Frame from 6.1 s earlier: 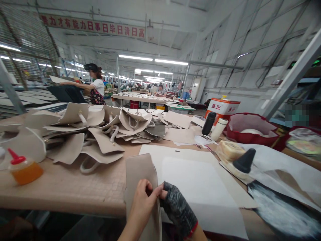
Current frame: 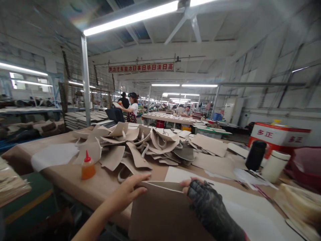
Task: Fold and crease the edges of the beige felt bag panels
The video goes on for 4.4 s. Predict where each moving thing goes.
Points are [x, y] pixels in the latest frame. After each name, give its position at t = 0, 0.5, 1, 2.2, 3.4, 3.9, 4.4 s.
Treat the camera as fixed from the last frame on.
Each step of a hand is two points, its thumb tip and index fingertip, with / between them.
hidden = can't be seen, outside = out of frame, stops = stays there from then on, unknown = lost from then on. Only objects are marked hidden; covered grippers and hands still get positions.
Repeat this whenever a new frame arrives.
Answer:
beige felt bag panel with handle: [163, 213] [175, 220] [177, 221] [173, 225] [173, 229] [176, 237] [180, 231]
left hand: [145, 188]/[150, 176] [154, 200]/[161, 202] [162, 200]/[163, 209] [157, 199]/[148, 208] [168, 204]/[166, 207] [173, 215]/[172, 218] [171, 199]/[173, 186]
right hand: [191, 193]/[181, 189] [194, 186]/[188, 185] [195, 192]/[186, 191] [199, 209]/[193, 199] [191, 212]/[191, 211] [188, 226]/[189, 217] [215, 228]/[215, 239]

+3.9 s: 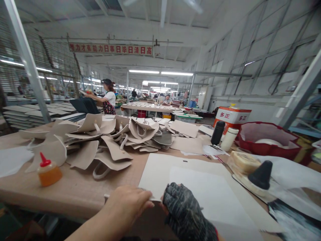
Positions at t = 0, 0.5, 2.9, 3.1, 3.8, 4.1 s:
beige felt bag panel with handle: [149, 221] [153, 215] hidden hidden hidden hidden
beige felt bag panel with handle: [187, 145] [187, 145] hidden [173, 174] [151, 196] [147, 197]
left hand: [147, 203]/[146, 205] [144, 188]/[147, 175] [166, 177]/[164, 167] [157, 179]/[163, 169] [122, 196]/[119, 179] [131, 197]/[132, 193]
right hand: [161, 207]/[163, 199] [183, 202]/[183, 211] unknown

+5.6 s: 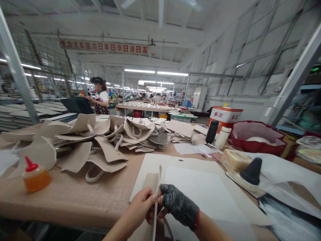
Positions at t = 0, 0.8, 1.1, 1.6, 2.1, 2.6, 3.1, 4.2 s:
beige felt bag panel with handle: [150, 208] [150, 203] [149, 200] [145, 201] [143, 196] [152, 203] [157, 201] [157, 207]
left hand: [159, 193]/[154, 202] [152, 183]/[148, 193] [145, 180]/[142, 192] [145, 176]/[142, 188] [145, 172]/[143, 183] [137, 173]/[139, 162] [138, 185]/[144, 184] [146, 184]/[146, 192]
right hand: [155, 202]/[157, 202] [152, 192]/[155, 193] [162, 183]/[167, 187] [154, 200]/[155, 200] [160, 186]/[160, 176] [173, 177]/[165, 170] [172, 170]/[168, 167] [174, 177]/[171, 169]

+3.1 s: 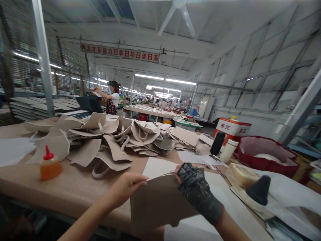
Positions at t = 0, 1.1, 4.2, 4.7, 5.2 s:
beige felt bag panel with handle: [185, 136] [185, 136] [185, 136] [181, 150] [173, 173]
left hand: [147, 183]/[152, 184] [154, 183]/[153, 192] unknown
right hand: [178, 174]/[175, 170] [180, 181]/[178, 173] [189, 143]/[187, 147] unknown

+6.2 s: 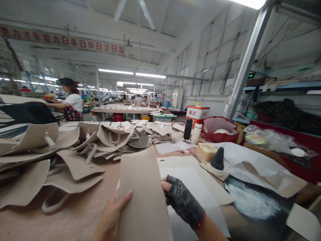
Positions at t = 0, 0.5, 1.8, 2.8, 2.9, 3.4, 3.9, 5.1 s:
beige felt bag panel with handle: [142, 197] [139, 201] [133, 201] [132, 205] [138, 207] [128, 200] [132, 219] [125, 227]
left hand: [134, 191]/[131, 184] [136, 185]/[130, 182] [138, 185]/[135, 197] [141, 188]/[139, 200] [138, 191]/[135, 204] [132, 181]/[131, 192] [119, 186]/[120, 171] [133, 196]/[130, 213]
right hand: [160, 183]/[161, 191] [153, 190]/[153, 191] [151, 189]/[152, 190] [148, 182]/[147, 182] [150, 176]/[150, 178] [146, 207]/[144, 189] [165, 174]/[160, 171] [159, 179]/[155, 186]

